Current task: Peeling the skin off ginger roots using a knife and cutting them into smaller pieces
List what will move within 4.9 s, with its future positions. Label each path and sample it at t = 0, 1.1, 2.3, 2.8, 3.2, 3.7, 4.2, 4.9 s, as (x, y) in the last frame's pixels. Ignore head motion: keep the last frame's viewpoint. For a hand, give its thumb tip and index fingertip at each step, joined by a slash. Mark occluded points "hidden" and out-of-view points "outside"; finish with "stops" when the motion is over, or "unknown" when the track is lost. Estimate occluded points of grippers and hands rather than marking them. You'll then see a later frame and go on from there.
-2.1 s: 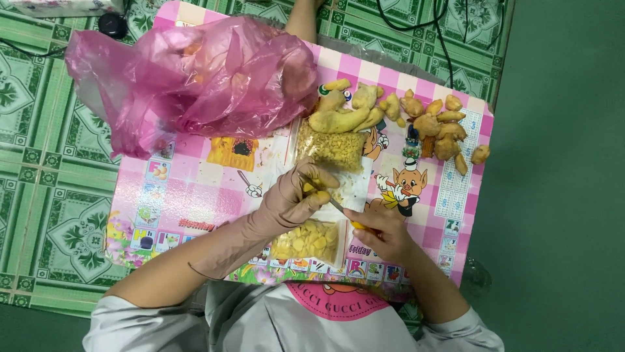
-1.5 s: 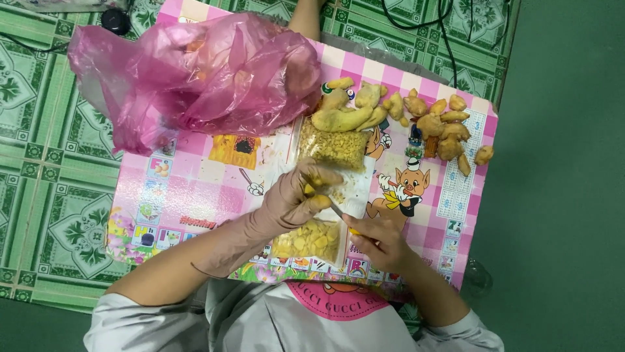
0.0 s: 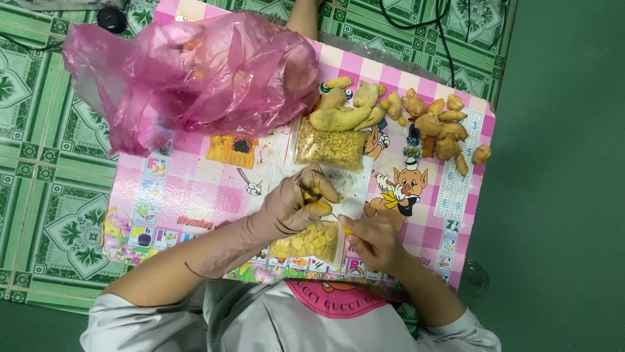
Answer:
knife with yellow handle: (338, 221) (336, 215) (340, 205) (338, 206) (340, 201) (340, 201) (355, 193) (346, 192)
small peeled yellow ginger piece: (310, 197) (309, 200) (311, 192) (310, 191) (309, 189) (309, 189) (311, 175) (284, 149)
left hand: (330, 209)/(338, 194) (333, 216)/(334, 198) (330, 203)/(338, 185) (332, 206)/(338, 191) (333, 205)/(341, 185) (333, 202)/(340, 183) (311, 168)/(343, 141) (292, 153)/(309, 130)
right hand: (353, 236)/(338, 214) (350, 236)/(337, 219) (351, 225)/(339, 209) (354, 230)/(342, 213) (353, 226)/(343, 207) (353, 223)/(340, 208) (363, 214)/(355, 194) (361, 203)/(355, 192)

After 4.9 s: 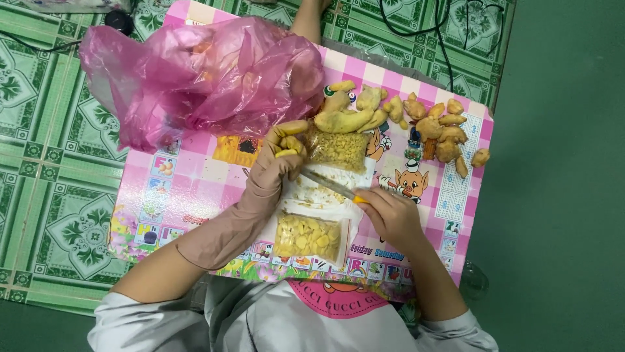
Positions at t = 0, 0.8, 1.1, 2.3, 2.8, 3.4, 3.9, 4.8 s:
knife with yellow handle: (347, 194) (362, 188) (407, 165) (353, 192) (355, 192) (360, 186) (356, 193) (365, 195)
small peeled yellow ginger piece: (288, 150) (298, 154) (297, 143) (318, 169) (315, 171) (317, 167) (266, 122) (294, 139)
left hand: (296, 154)/(312, 132) (284, 144)/(314, 148) (295, 151)/(320, 133) (316, 185)/(342, 154) (311, 186)/(336, 162) (313, 181)/(339, 152) (271, 125)/(288, 98) (305, 154)/(304, 106)
right hand: (361, 204)/(355, 194) (387, 192)/(378, 183) (419, 180)/(413, 169) (363, 213)/(359, 200) (365, 208)/(361, 196) (367, 201)/(365, 190) (371, 207)/(367, 194) (388, 199)/(386, 193)

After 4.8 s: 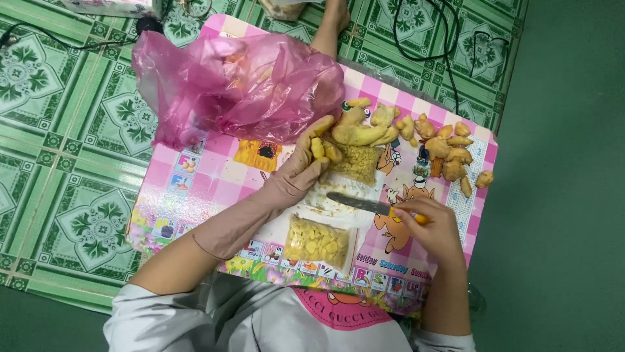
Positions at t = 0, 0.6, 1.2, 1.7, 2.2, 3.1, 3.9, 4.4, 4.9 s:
knife with yellow handle: (376, 207) (375, 198) (369, 200) (368, 200) (366, 199) (371, 196) (378, 195) (381, 195) (387, 190)
small peeled yellow ginger piece: (317, 148) (338, 169) (337, 186) (335, 189) (333, 181) (336, 186) (336, 183) (336, 187) (332, 187)
left hand: (327, 162)/(329, 119) (340, 183)/(358, 154) (343, 200)/(342, 193) (344, 209)/(336, 194) (341, 200)/(339, 187) (337, 209)/(348, 182) (343, 199)/(336, 194) (342, 200)/(342, 207) (341, 199)/(338, 213)
right hand: (398, 212)/(396, 206) (380, 207)/(383, 200) (379, 210)/(375, 206) (381, 209)/(376, 205) (380, 208)/(377, 203) (383, 208)/(381, 199) (385, 208)/(390, 199) (388, 208)/(392, 201) (392, 204)/(391, 200)

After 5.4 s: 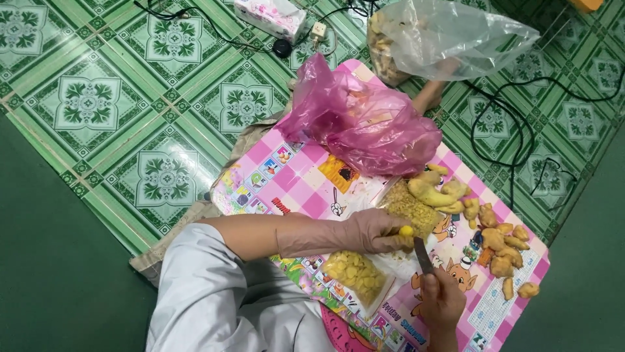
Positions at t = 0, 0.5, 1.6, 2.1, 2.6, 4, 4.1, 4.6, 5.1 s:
knife with yellow handle: (426, 267) (443, 254) (433, 258) (430, 258) (434, 257) (435, 266) (431, 261) stops
small peeled yellow ginger piece: (405, 232) (409, 239) (413, 239) (412, 234) (409, 214) (414, 233) (410, 245) (413, 252) (413, 250)
left hand: (407, 245)/(406, 246) (410, 256)/(408, 253) (413, 252)/(406, 234) (414, 248)/(405, 236) (413, 227)/(399, 220) (412, 248)/(408, 237) (410, 260)/(415, 243) (409, 264)/(420, 243) (410, 266)/(420, 246)
right hand: (430, 277)/(427, 274) (446, 273)/(443, 267) (439, 273)/(430, 273) (436, 275)/(430, 270) (438, 271)/(433, 266) (437, 279)/(437, 273) (434, 275)/(433, 270) stops

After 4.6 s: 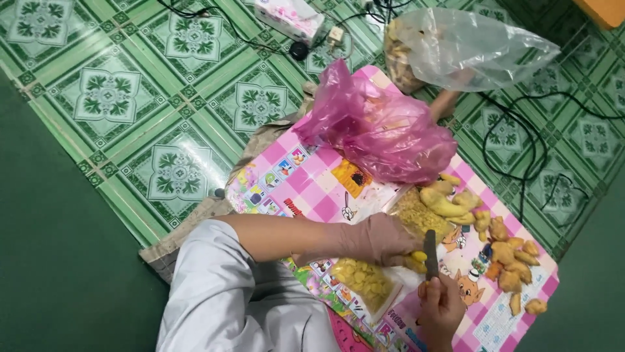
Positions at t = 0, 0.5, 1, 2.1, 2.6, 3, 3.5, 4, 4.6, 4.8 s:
knife with yellow handle: (432, 268) (434, 267) (427, 269) (424, 266) (426, 265) (447, 262) (432, 258) (429, 257) (430, 265) (428, 265)
small peeled yellow ginger piece: (418, 257) (418, 255) (419, 254) (427, 241) (424, 242) (429, 228) (427, 222) (427, 222) (425, 223) (420, 226)
left hand: (413, 268)/(425, 248) (415, 270)/(425, 251) (414, 257)/(420, 243) (415, 251)/(420, 241) (412, 253)/(407, 242) (420, 242)/(417, 233) (418, 227)/(437, 215) (416, 246)/(436, 219) (421, 236)/(435, 225) (419, 243)/(429, 233)
right hand: (434, 283)/(430, 279) (437, 281)/(432, 277) (432, 284)/(422, 280) (428, 280)/(425, 272) (431, 277)/(422, 275) (449, 280)/(444, 269) (433, 273)/(435, 257) (430, 274)/(429, 258) stops

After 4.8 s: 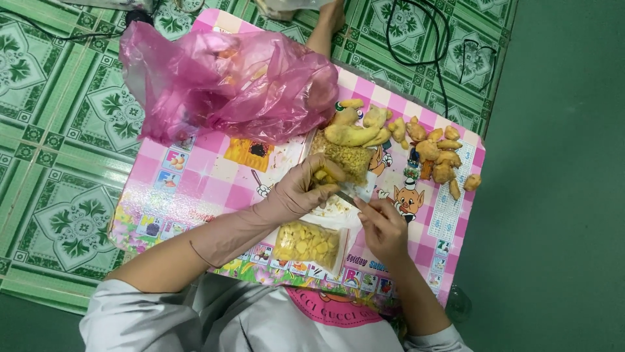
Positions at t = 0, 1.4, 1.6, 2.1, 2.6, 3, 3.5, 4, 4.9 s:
knife with yellow handle: (353, 202) (428, 176) (434, 179) (477, 190) (444, 202) (457, 205) (463, 214) (432, 195) (356, 222)
small peeled yellow ginger piece: (320, 175) hidden hidden (362, 123) stops
slender unpeeled ginger piece: (454, 189) (454, 189) (454, 189) (454, 189) (454, 189) (454, 189) (441, 183) (418, 173) (332, 209)
left hand: (335, 188)/(342, 172) (392, 153)/(395, 117) (416, 134)/(427, 109) (454, 150)/(463, 147) (450, 156)/(458, 155) (455, 179)/(445, 161) (462, 192)/(472, 183) (417, 156)/(419, 151) (334, 221)/(349, 184)
right hand: (361, 210)/(354, 199) (431, 188)/(417, 178) (435, 190)/(422, 181) (463, 200)/(456, 192) (439, 214)/(429, 207) (447, 217)/(442, 206) (446, 225)/(453, 211) (421, 209)/(435, 197) (375, 235)/(361, 221)

